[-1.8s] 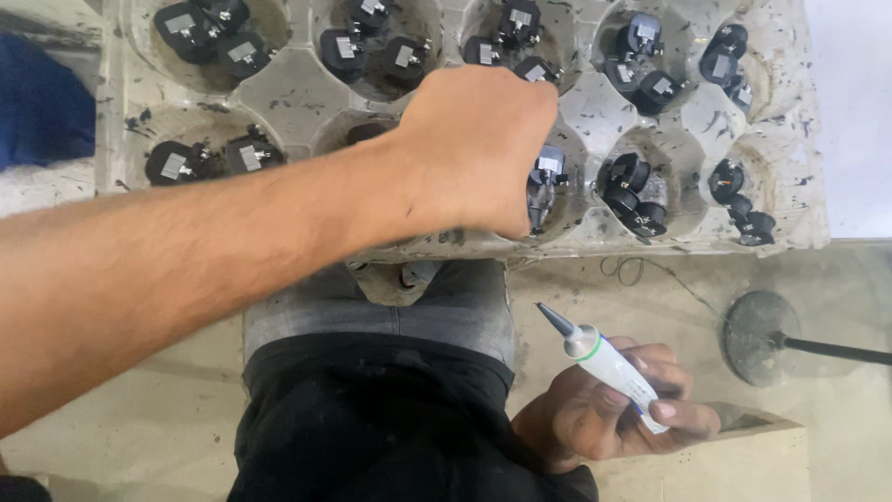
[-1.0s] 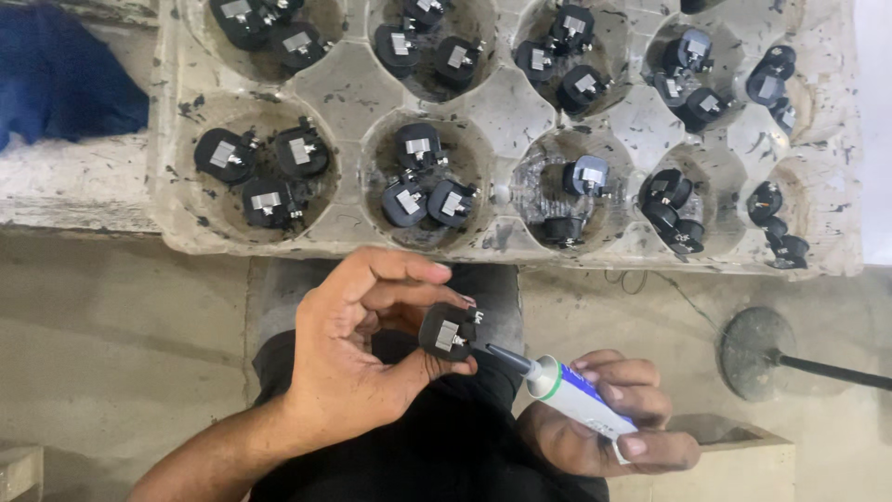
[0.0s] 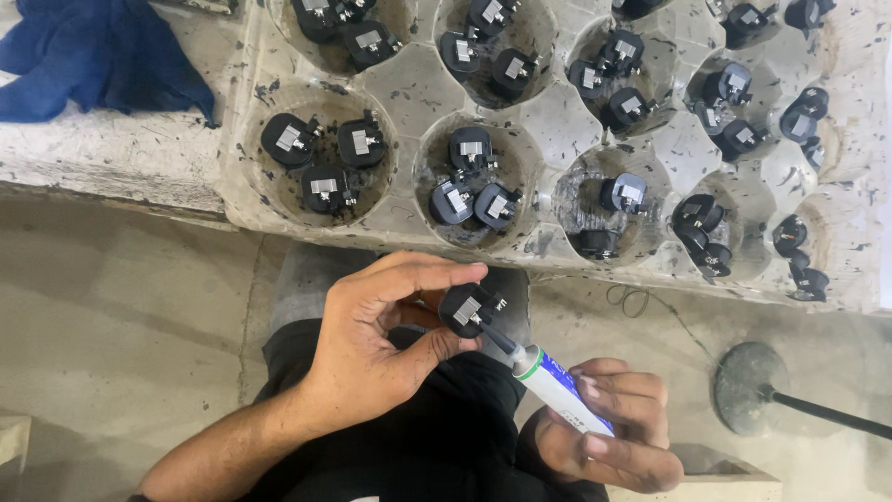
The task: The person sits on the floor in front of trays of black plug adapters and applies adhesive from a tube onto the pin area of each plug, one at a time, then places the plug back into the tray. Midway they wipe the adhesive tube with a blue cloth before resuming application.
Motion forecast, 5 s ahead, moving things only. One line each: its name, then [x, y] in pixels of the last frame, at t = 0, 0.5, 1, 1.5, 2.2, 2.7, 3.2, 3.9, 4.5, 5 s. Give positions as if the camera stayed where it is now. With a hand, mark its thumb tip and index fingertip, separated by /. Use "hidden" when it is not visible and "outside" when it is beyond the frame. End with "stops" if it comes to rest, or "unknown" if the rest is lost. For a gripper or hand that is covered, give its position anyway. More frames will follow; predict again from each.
white and blue adhesive tube: [557, 390] [559, 392] [586, 392] [566, 383] [618, 405] [641, 407] [645, 399] [657, 407] [560, 405] [555, 399]
black plug adapter: [467, 310] [464, 307] [479, 333] [479, 330] [484, 341] [591, 195] [588, 191] [583, 184] stops
black plug adapter: [598, 244] [598, 244] [598, 244] [598, 244] [598, 244] [598, 244] [575, 276] [536, 330] [475, 323] [471, 325]
left hand: [464, 337]/[478, 271] [465, 338]/[477, 271] [484, 363]/[495, 293] [474, 356]/[489, 299] [484, 366]/[496, 295] [554, 212]/[569, 164] [579, 223]/[623, 221] [534, 342]/[569, 313] [466, 340]/[482, 291] [466, 338]/[476, 290]
right hand: [567, 412]/[614, 431] [566, 406]/[614, 430] [591, 403]/[638, 436] [574, 386]/[623, 429] [624, 414]/[670, 444] [652, 425]/[685, 455] [658, 415]/[688, 442] [668, 403]/[683, 434] [562, 416]/[614, 444] [561, 402]/[605, 435]

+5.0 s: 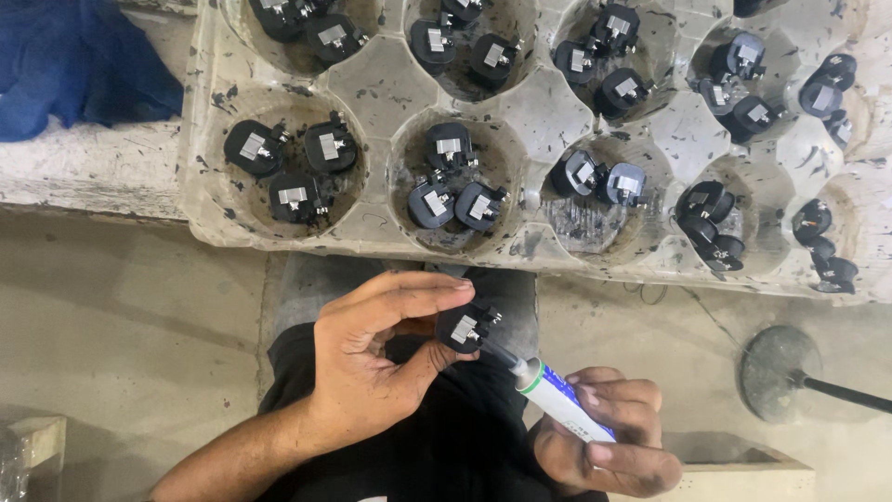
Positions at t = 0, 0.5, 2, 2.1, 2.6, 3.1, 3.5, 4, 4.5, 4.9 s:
white and blue adhesive tube: [559, 400] [560, 399] [567, 399] [564, 399] [584, 404] [670, 436] [668, 433] [670, 432] [661, 426] [649, 427]
black plug adapter: [464, 328] [467, 325] [476, 343] [473, 343] [479, 355] [608, 251] [589, 244] [598, 239] stops
black plug adapter: [711, 201] [711, 201] [711, 201] [711, 201] [711, 201] [711, 201] [711, 201] [717, 216] [724, 237] [732, 259]
left hand: [460, 341]/[467, 292] [465, 345]/[475, 290] [473, 372]/[487, 309] [470, 370]/[484, 309] [477, 383]/[492, 324] [579, 266]/[619, 236] [568, 213]/[570, 218] [715, 211]/[725, 210] [680, 206]/[712, 199] [657, 267]/[741, 249]
right hand: [566, 403]/[613, 437] [579, 405]/[614, 437] [571, 396]/[618, 437] [570, 395]/[617, 437] [597, 416]/[648, 443] [686, 450]/[712, 479] [690, 447]/[718, 478] [681, 447]/[712, 475] [676, 439]/[696, 463] [649, 437]/[677, 460]

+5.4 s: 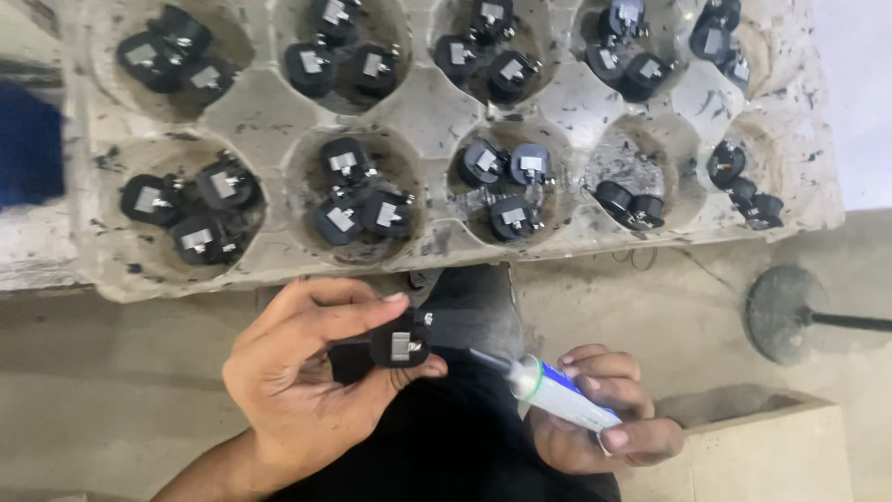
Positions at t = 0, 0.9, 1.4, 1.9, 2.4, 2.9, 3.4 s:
white and blue adhesive tube: [560, 396] [508, 366] [510, 372] [508, 374] [522, 375] [516, 365] [523, 364]
black plug adapter: [400, 342] [388, 313] [392, 315] [385, 314] [414, 338] [412, 333] [409, 340]
left hand: [431, 356]/[399, 306] [391, 332]/[382, 276] [398, 338]/[387, 277] [395, 340]/[381, 279] [413, 362]/[418, 301] stops
right hand: [561, 414]/[620, 429] [521, 361]/[556, 393] [529, 368]/[562, 400] [519, 370]/[562, 401] [530, 371]/[585, 401] [522, 360]/[574, 396] [537, 380]/[593, 393]

